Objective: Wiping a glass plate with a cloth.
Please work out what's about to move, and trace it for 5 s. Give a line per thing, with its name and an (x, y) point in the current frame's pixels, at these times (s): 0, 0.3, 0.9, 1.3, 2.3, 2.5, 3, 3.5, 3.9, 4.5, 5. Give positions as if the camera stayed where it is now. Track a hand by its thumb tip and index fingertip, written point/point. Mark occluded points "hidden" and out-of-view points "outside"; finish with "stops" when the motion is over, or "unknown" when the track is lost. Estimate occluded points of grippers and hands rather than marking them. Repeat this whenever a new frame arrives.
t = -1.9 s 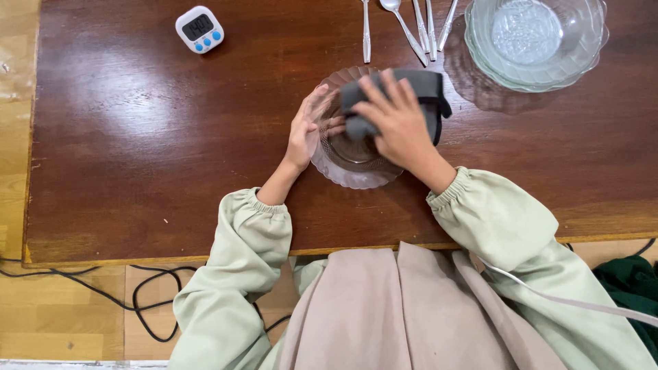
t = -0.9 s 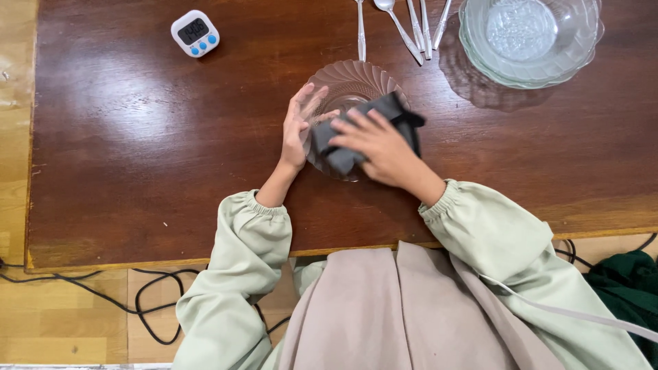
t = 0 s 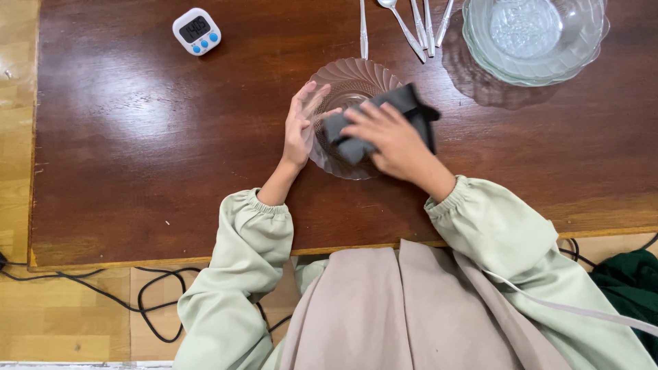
clear swirl-rimmed glass plate: (357, 118) (356, 118) (357, 118) (358, 117) (359, 118) (359, 118) (359, 116) (360, 116) (366, 127) stops
folded gray cloth with black trim: (380, 125) (405, 109) (395, 118) (382, 127) (382, 130) (368, 144) (397, 120) (373, 138) (385, 129) (376, 139) (416, 107)
left hand: (309, 120)/(312, 80) (309, 120)/(311, 81) (301, 104)/(312, 80) (302, 101)/(313, 79) (301, 100)/(314, 79) (300, 102)/(311, 82) (300, 101)/(313, 80) (304, 101)/(313, 80) (314, 121)/(321, 83) (318, 120)/(324, 84) (320, 122)/(325, 88)
right hand: (378, 152)/(346, 128) (390, 128)/(368, 99) (383, 143)/(357, 113) (368, 155)/(345, 131) (365, 158)/(344, 134) (359, 173)/(327, 154) (382, 139)/(361, 108) (365, 170)/(334, 147) (371, 155)/(346, 128) (367, 163)/(337, 144) (402, 122)/(383, 92)

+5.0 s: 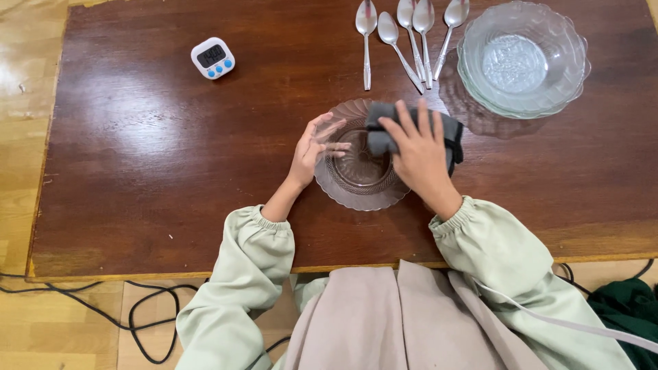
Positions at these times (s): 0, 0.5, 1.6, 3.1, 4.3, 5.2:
folded gray cloth with black trim: (413, 135) (375, 166) (392, 149) (386, 148) (373, 153) (401, 137)
left hand: (323, 145)/(328, 114) (322, 141)/(327, 113) (325, 140)/(330, 113) (325, 140)/(330, 114) (331, 151)/(337, 113) (333, 164)/(334, 113)
right hand: (400, 148)/(382, 120) (371, 194)/(338, 177) (386, 175)/(357, 150) (376, 177)/(353, 146) (364, 183)/(334, 152) (382, 155)/(360, 120)

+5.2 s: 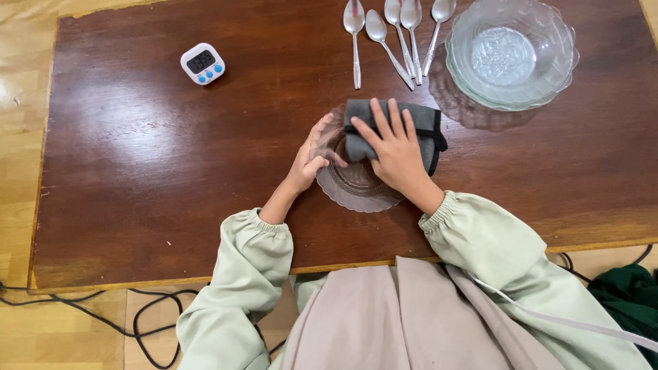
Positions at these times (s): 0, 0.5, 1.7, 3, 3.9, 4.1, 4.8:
folded gray cloth with black trim: (394, 134) (359, 177) (365, 174) (392, 138) (382, 145) (387, 140) (357, 177)
left hand: (327, 163)/(326, 112) (325, 150)/(329, 114) (322, 149)/(327, 114) (320, 148)/(328, 111) stops
right hand: (375, 152)/(352, 118) (369, 202)/(335, 207) (371, 200)/(337, 203) (384, 167)/(357, 148) (375, 173)/(347, 157) (375, 165)/(353, 144) (364, 204)/(326, 199)

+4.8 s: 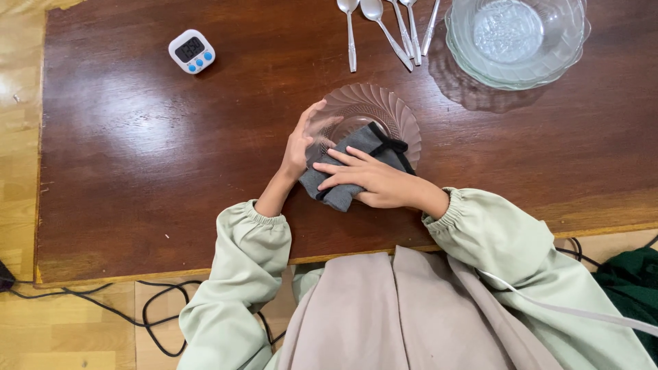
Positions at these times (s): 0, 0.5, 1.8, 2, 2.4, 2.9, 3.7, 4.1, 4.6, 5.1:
folded gray cloth with black trim: (356, 165) (395, 122) (359, 166) (391, 127) (359, 165) (403, 113) (395, 119) (379, 135) (366, 150) (366, 150)
right hand: (364, 192)/(324, 189) (383, 145)/(355, 122) (377, 192)/(330, 202) (391, 152)/(351, 144) (378, 190)/(331, 200) (393, 133)/(361, 109) (385, 142)/(352, 121) (375, 167)/(336, 147) (374, 181)/(329, 173) (372, 181)/(328, 174)

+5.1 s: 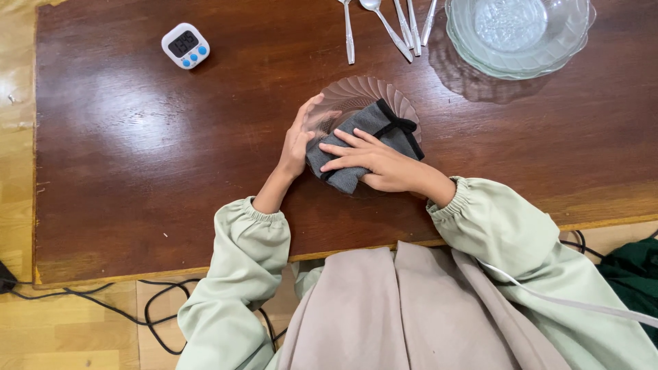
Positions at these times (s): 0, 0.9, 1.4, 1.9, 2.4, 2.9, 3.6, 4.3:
folded gray cloth with black trim: (364, 145) (363, 145) (363, 145) (397, 110) (372, 135) (389, 121) (377, 132) (378, 133)
right hand: (371, 176)/(326, 170) (370, 175)/(325, 169) (371, 174)/(326, 169) (388, 133)/(354, 108) (373, 167)/(332, 152) (382, 145)/(346, 121) (376, 160)/(338, 143) (381, 163)/(339, 149)

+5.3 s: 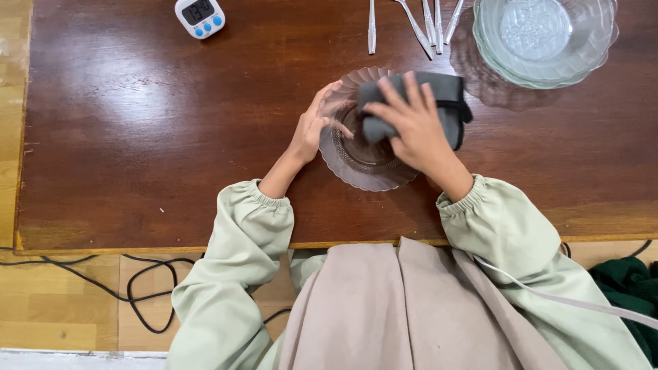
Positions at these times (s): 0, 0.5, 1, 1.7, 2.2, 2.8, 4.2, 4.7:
folded gray cloth with black trim: (413, 109) (396, 121) (364, 155) (375, 143) (410, 109) (383, 137) (391, 127) (390, 129)
right hand: (399, 136)/(369, 108) (392, 149)/(358, 127) (385, 182)/(340, 181) (388, 173)/(343, 167) (397, 132)/(366, 105) (392, 163)/(353, 161) (381, 157)/(348, 130) (387, 157)/(352, 133)

